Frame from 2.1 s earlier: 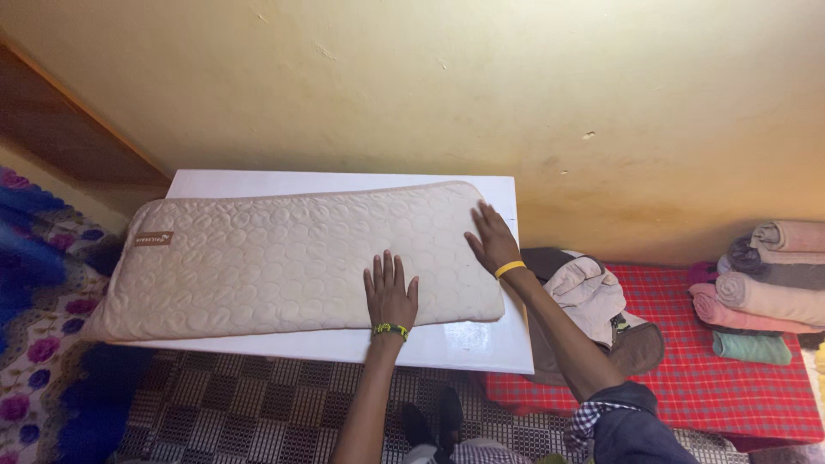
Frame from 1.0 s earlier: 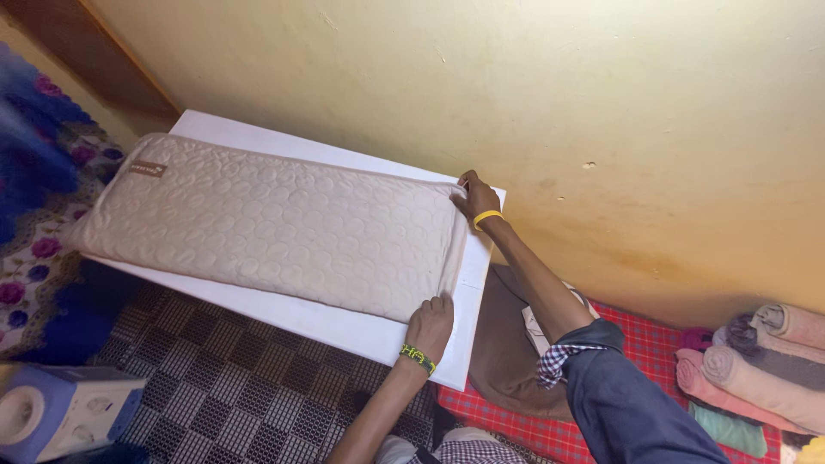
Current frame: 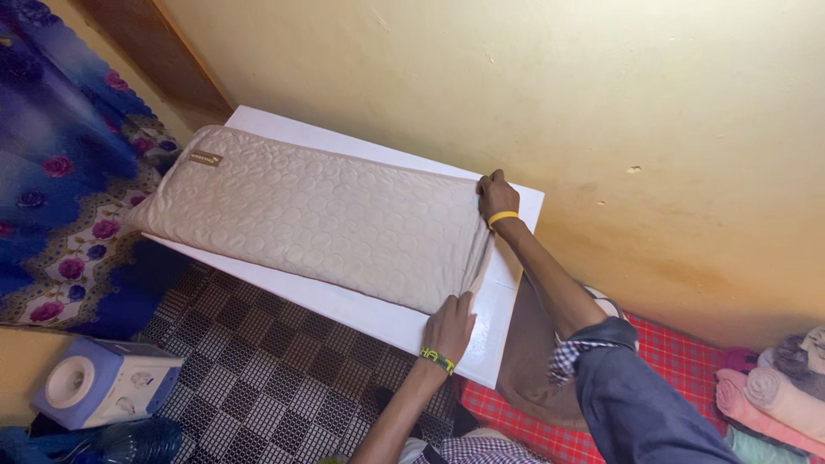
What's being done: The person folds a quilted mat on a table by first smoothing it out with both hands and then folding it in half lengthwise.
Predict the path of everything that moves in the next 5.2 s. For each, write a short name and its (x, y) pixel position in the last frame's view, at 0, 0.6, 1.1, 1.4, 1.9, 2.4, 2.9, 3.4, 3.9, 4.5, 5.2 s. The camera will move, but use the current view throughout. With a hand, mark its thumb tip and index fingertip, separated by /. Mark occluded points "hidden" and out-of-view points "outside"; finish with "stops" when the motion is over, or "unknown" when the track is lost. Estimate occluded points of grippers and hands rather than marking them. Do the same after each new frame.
cream quilted mat: (317, 217) (315, 215) (309, 196) (328, 186) (331, 165) (308, 228) (339, 249) (331, 227) stops
left hand: (474, 317)/(465, 296) (436, 258)/(424, 236) (222, 260)/(226, 240) (178, 238)/(179, 223) (109, 186)/(105, 177) (55, 123)/(49, 121) (168, 159)/(172, 154) (273, 194)/(256, 179) (332, 231)/(313, 213) (285, 234)/(255, 233) (342, 238)/(320, 224)
right hand: (482, 190)/(481, 189) (448, 271)/(438, 245) (461, 197)/(463, 183) (481, 143)/(487, 142) (518, 121)/(522, 121) (519, 145)/(531, 161) (495, 187)/(508, 195) (352, 179)/(352, 171) (326, 225)/(322, 207) (412, 217)/(414, 193) (441, 217)/(448, 191)

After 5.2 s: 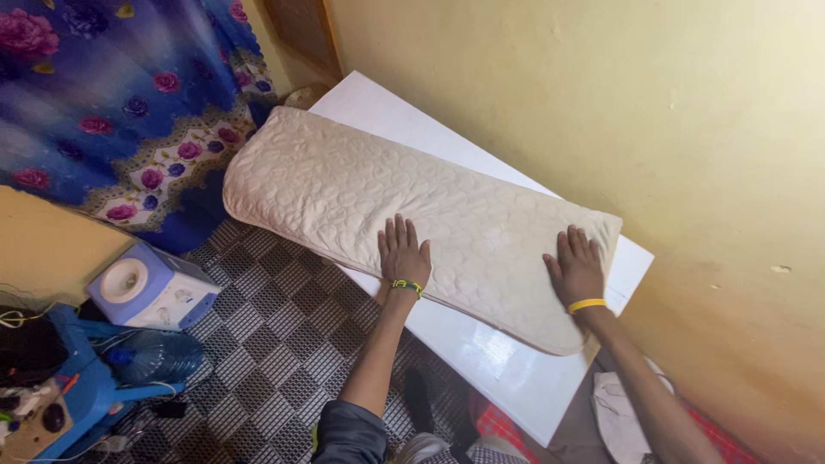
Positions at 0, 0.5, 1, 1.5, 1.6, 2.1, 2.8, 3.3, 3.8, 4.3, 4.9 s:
cream quilted mat: (416, 222) (416, 222) (416, 222) (416, 222) (416, 222) (416, 222) (416, 222) (416, 222) (416, 222) (416, 222) (434, 236)
left hand: (429, 243)/(410, 222) (453, 254)/(427, 234) (523, 266)/(503, 239) (581, 306)/(567, 273) (583, 309)/(571, 273) (572, 311)/(560, 276) (516, 226)/(507, 196) (523, 221)/(517, 194) (476, 202)/(463, 176) (428, 191)/(409, 166) (548, 239)/(534, 204)
right hand: (539, 258)/(554, 234) (554, 266)/(564, 236) (552, 243)/(563, 217) (550, 236)/(562, 211) (566, 229)/(586, 207) (549, 236)/(559, 212) (543, 244)/(560, 219) (543, 231)/(559, 213) (546, 232)/(569, 216) (560, 233)/(590, 217) (554, 253)/(580, 233)

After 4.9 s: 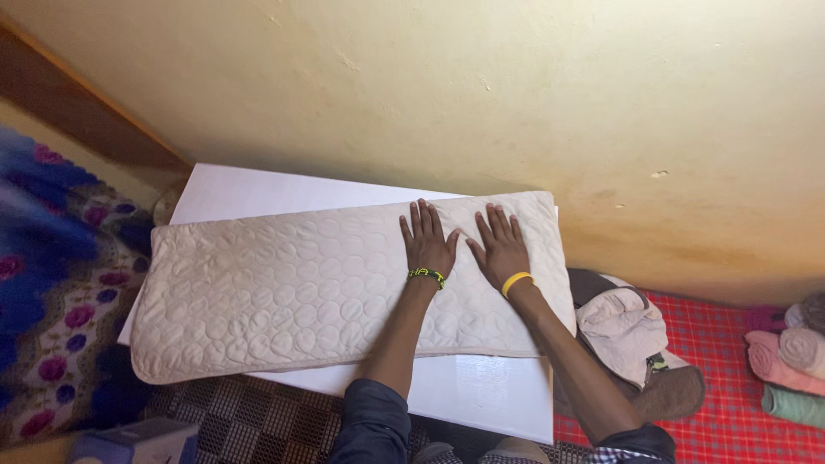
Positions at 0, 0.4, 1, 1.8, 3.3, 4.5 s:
left hand: (457, 229)/(428, 205) (444, 227)/(432, 203) (320, 231)/(292, 215) (282, 221)/(267, 197) (289, 227)/(273, 200) (205, 276)/(173, 265)
right hand: (468, 241)/(479, 211) (449, 234)/(457, 211) (428, 232)/(445, 207) (344, 239)/(362, 215) (329, 243)/(342, 221) (405, 280)/(426, 261)

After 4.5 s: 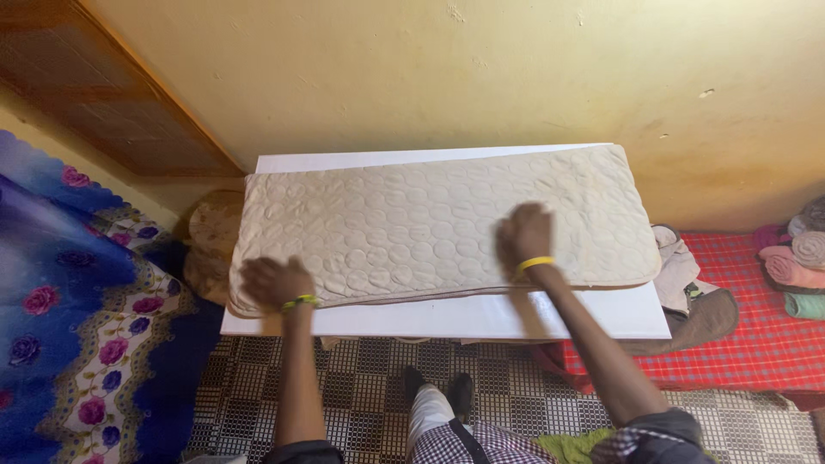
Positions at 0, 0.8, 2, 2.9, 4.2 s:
left hand: (300, 255)/(264, 249) (317, 248)/(304, 222) (364, 244)/(334, 232) (495, 237)/(477, 212) (547, 227)/(530, 201)
right hand: (493, 229)/(509, 209) (432, 252)/(439, 231) (595, 233)/(611, 208) (547, 247)/(557, 220) (575, 185)/(577, 159)

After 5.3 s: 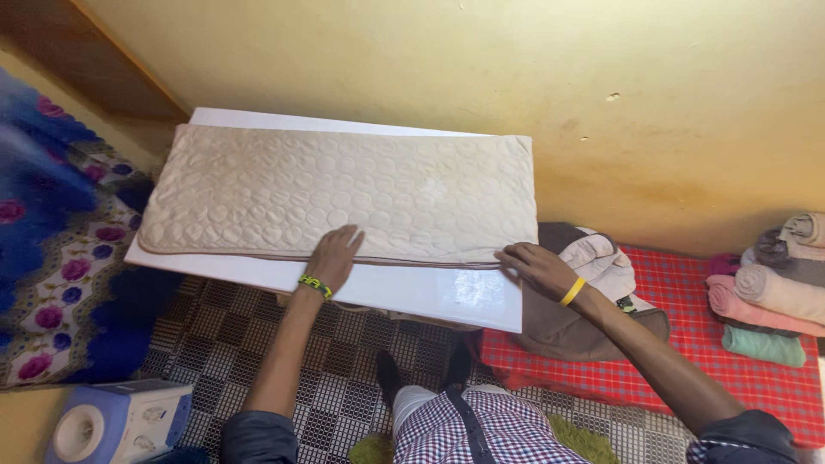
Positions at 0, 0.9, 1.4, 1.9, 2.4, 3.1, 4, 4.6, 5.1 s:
cream quilted mat: (346, 197) (350, 196) (357, 192) (356, 192) (352, 195) (317, 199) (327, 192) (329, 186) (334, 174)
left hand: (348, 258)/(361, 232) (186, 257)/(177, 232) (180, 251)/(180, 220) (142, 230)/(125, 221) (130, 225)/(132, 216) (74, 182)/(79, 182) (143, 144)/(126, 147) (138, 138)/(125, 144) (305, 173)/(293, 145)
right hand: (510, 272)/(498, 254) (506, 251)/(509, 238) (505, 216)/(510, 225) (500, 220)/(506, 226) (506, 225)/(510, 221) (498, 216)/(503, 215) (478, 156)/(485, 159) (482, 145)/(494, 152) (306, 170)/(318, 145)

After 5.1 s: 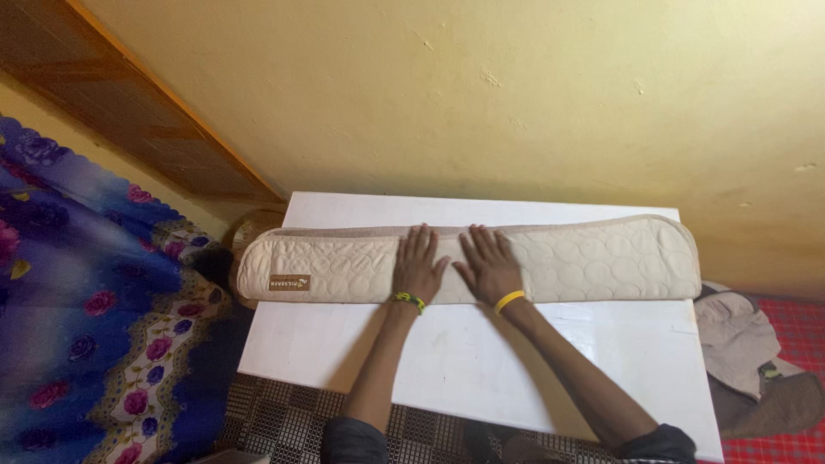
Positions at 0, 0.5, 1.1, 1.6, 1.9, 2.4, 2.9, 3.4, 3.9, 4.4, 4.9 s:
left hand: (444, 258)/(427, 229) (370, 249)/(339, 230) (460, 254)/(429, 234) (477, 252)/(436, 242) (435, 255)/(396, 247) (355, 256)/(325, 243) (348, 234)/(319, 222) (278, 236)/(251, 241) (299, 230)/(270, 223) (317, 232)/(280, 233) (331, 235)/(291, 238)
right hand: (455, 261)/(465, 232) (575, 245)/(601, 221) (626, 257)/(645, 227) (505, 268)/(500, 242) (514, 269)/(512, 238) (443, 268)/(439, 238) (367, 265)/(355, 238) (356, 261)/(351, 233) (351, 264)/(343, 237) (351, 266)/(345, 234) (354, 272)/(344, 242)

